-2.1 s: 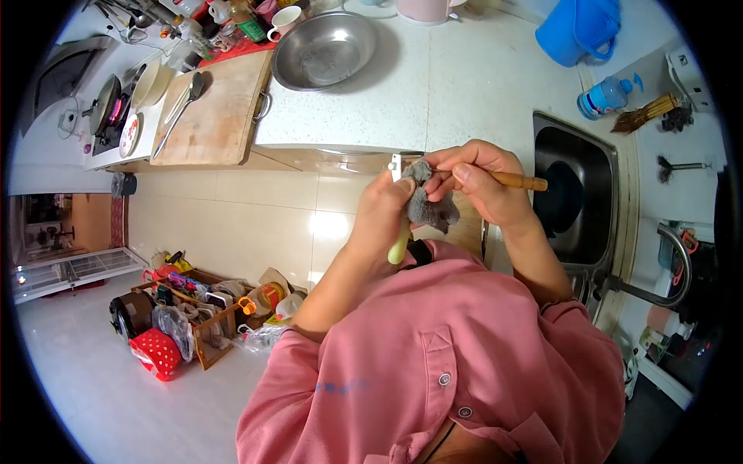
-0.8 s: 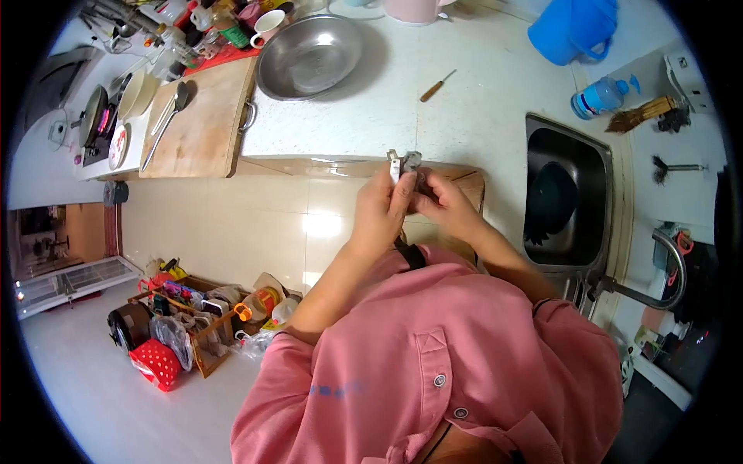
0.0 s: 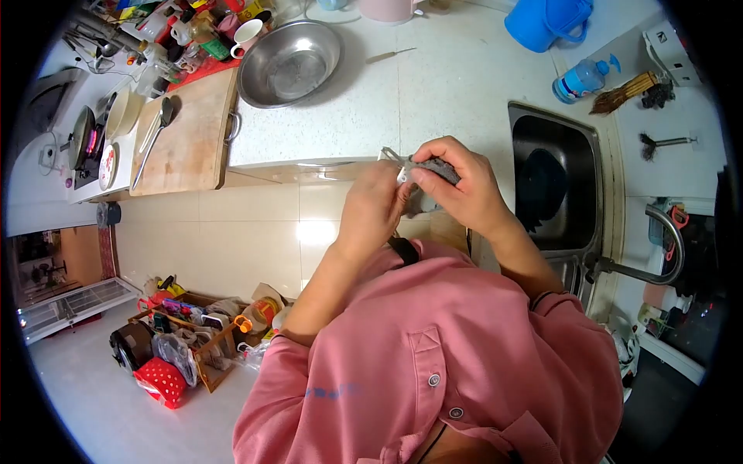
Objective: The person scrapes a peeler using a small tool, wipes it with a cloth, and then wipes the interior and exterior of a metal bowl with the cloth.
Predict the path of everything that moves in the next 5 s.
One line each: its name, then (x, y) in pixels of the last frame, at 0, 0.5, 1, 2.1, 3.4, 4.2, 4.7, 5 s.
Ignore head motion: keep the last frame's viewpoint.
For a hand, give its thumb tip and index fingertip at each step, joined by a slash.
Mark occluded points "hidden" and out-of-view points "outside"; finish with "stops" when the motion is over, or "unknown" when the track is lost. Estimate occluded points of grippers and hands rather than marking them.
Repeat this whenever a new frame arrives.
green and white peeler: (402, 175) (390, 180) (383, 181) (392, 193) (393, 194) (397, 185) (393, 178) (399, 181)
grey cloth: (437, 176) (423, 188) (412, 216) (421, 190) (431, 194) (412, 207) (435, 185) (422, 197)
left hand: (409, 182)/(400, 173) (397, 183)/(393, 175) (391, 193)/(388, 185) (401, 199)/(401, 192) (390, 182)/(395, 160) (395, 182)/(399, 159) (404, 192)/(397, 160) (402, 192)/(403, 166)
right hand: (418, 173)/(419, 160) (431, 182)/(420, 169) (410, 190)/(401, 180) (408, 187)/(412, 173) (422, 169)/(417, 164) (418, 183)/(420, 177) (431, 176)/(431, 161) (431, 167)/(430, 156)

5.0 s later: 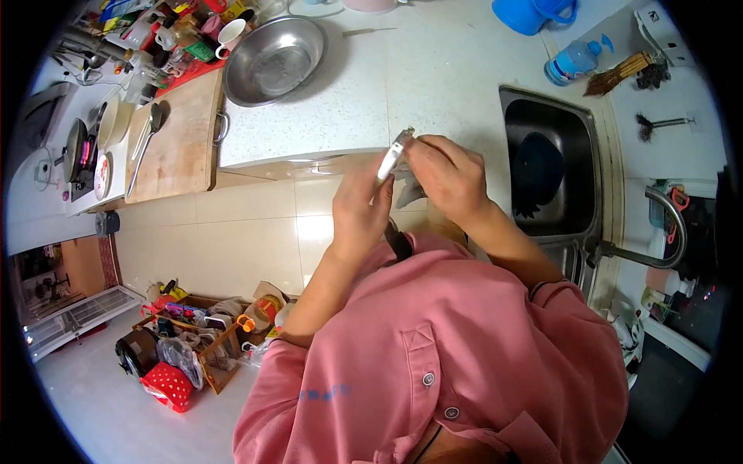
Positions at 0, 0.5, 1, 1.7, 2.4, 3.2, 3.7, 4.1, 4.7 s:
green and white peeler: (384, 172) (376, 166) (387, 171) (381, 164) (371, 163) (387, 173) (375, 168) (388, 174) (375, 166)
grey cloth: (409, 187) (432, 186) (412, 188) (444, 124) (419, 192) (437, 174) (435, 177) (437, 173) (430, 183)
right hand: (416, 154)/(414, 144) (422, 157)/(422, 146) (404, 169)/(391, 167) (418, 151)/(404, 134) (413, 170)/(414, 166) (422, 138)/(421, 141) (417, 138)/(413, 147) (424, 145)/(422, 153) (416, 142)/(412, 149)

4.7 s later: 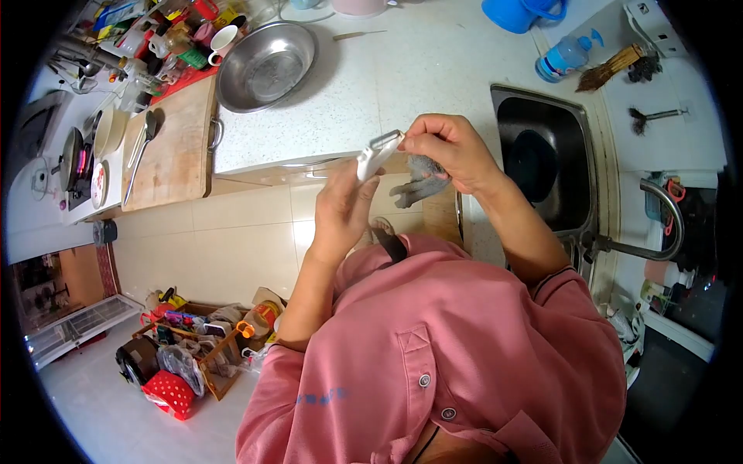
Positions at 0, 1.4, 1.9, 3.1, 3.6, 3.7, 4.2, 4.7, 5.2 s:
green and white peeler: (367, 167) (369, 178) (362, 176) (357, 179) (334, 178) (332, 179) (306, 180) (324, 171) (339, 177)
grey cloth: (421, 182) (407, 179) hidden hidden (362, 198) (359, 195) (383, 224) (389, 215) (396, 206)
left hand: (374, 181)/(375, 159) (340, 166)/(390, 171) (339, 166)/(379, 170) (336, 168)/(374, 159) (314, 166)/(346, 160) (312, 166)/(342, 164) (289, 166)/(311, 170) (295, 160)/(341, 147) (290, 153)/(351, 153)
right hand: (406, 142)/(403, 149) (385, 154)/(397, 141) (384, 184)/(377, 175) (369, 221)/(357, 216) (363, 240)/(354, 234) (363, 236)/(358, 230) (368, 228)/(365, 222) (345, 201)/(338, 196) (365, 165)/(361, 170)

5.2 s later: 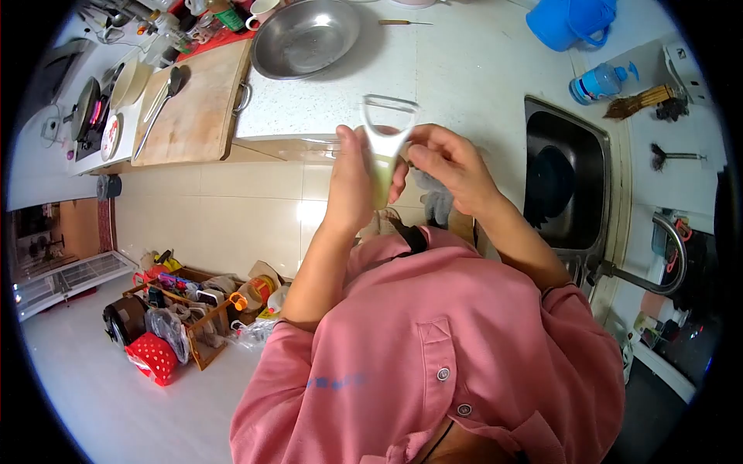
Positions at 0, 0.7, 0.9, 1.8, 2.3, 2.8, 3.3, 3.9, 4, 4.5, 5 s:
green and white peeler: (383, 155) (454, 81) (460, 78) (478, 103) (454, 113) (452, 135) (453, 119) (594, 179) (614, 176) (538, 126) (505, 111)
grey cloth: (434, 195) (458, 147) (466, 155) (461, 161) (459, 164) (444, 182) (458, 157) (424, 169) (434, 166) (464, 183) (429, 150)
left hand: (338, 122)/(396, 134) (410, 126)/(397, 100) (416, 125)/(403, 100) (417, 136)/(403, 108) (440, 138)/(427, 112) (448, 150)/(439, 132) (460, 168)/(437, 122) (435, 147)/(429, 163) (445, 149)/(432, 162) (479, 157)/(478, 139) (455, 145)/(449, 124)
right hand: (412, 148)/(404, 153) (486, 79)/(461, 87) (485, 78)/(466, 87) (497, 114)/(462, 85) (476, 110)/(442, 102) (460, 124)/(438, 141) (479, 115)/(451, 107) (602, 169)/(591, 167) (630, 166)/(615, 158) (551, 112)/(529, 109) (528, 105)/(497, 98)

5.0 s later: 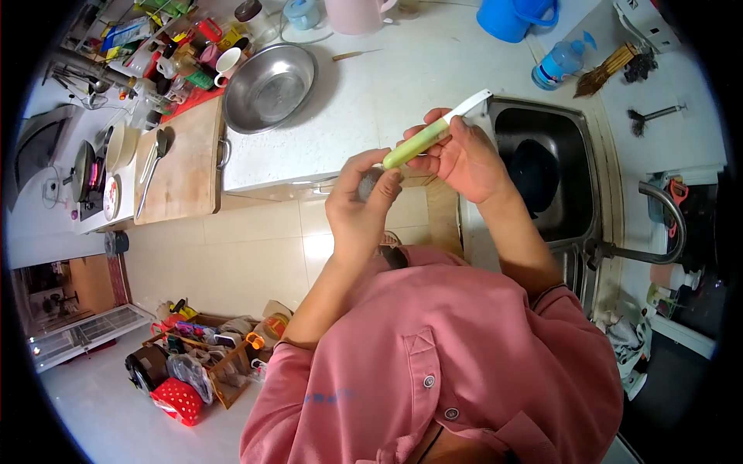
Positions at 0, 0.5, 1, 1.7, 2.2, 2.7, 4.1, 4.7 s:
green and white peeler: (437, 129) (395, 143) (324, 173) (330, 168) (323, 167) (318, 168) (589, 248) (698, 207)
grey cloth: (371, 184) (377, 209) (344, 222) (357, 220) (348, 214) (349, 206) hidden (586, 227)
left hand: (395, 174)/(386, 156) (370, 186)/(376, 180) (288, 172)/(311, 175) (300, 168)/(327, 181) (289, 169)/(317, 180) (298, 172)/(316, 154) (569, 269)/(574, 249) (622, 244)/(627, 240)
right hand: (458, 117)/(427, 118) (391, 134)/(374, 128) (334, 156)/(315, 157) (334, 183)/(315, 167) (351, 173)/(329, 162) (369, 169)/(347, 153) (617, 267)/(617, 255) (702, 204)/(700, 209)

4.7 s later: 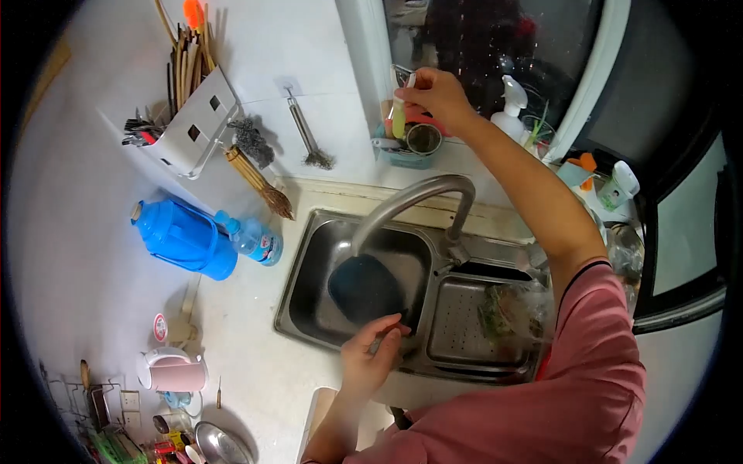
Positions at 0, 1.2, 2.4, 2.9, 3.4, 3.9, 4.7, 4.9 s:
green and white peeler: (401, 108) (330, 181) hidden hidden hidden hidden hidden hidden
grey cloth: (378, 343) (333, 374) (246, 433) stops
metal bowl: (223, 447) (223, 447) (223, 447) (231, 450) (235, 444) (235, 444) (240, 438) (239, 437)
left hand: (396, 334)/(397, 317) (328, 357)/(331, 344) outside outside outside outside outside outside
right hand: (399, 93)/(408, 95) (390, 355)/(375, 336) (247, 429)/(232, 425) (246, 458)/(240, 457) (255, 461)/(251, 457) (254, 461)/(248, 458) (254, 451)/(251, 443) (251, 457)/(253, 450)

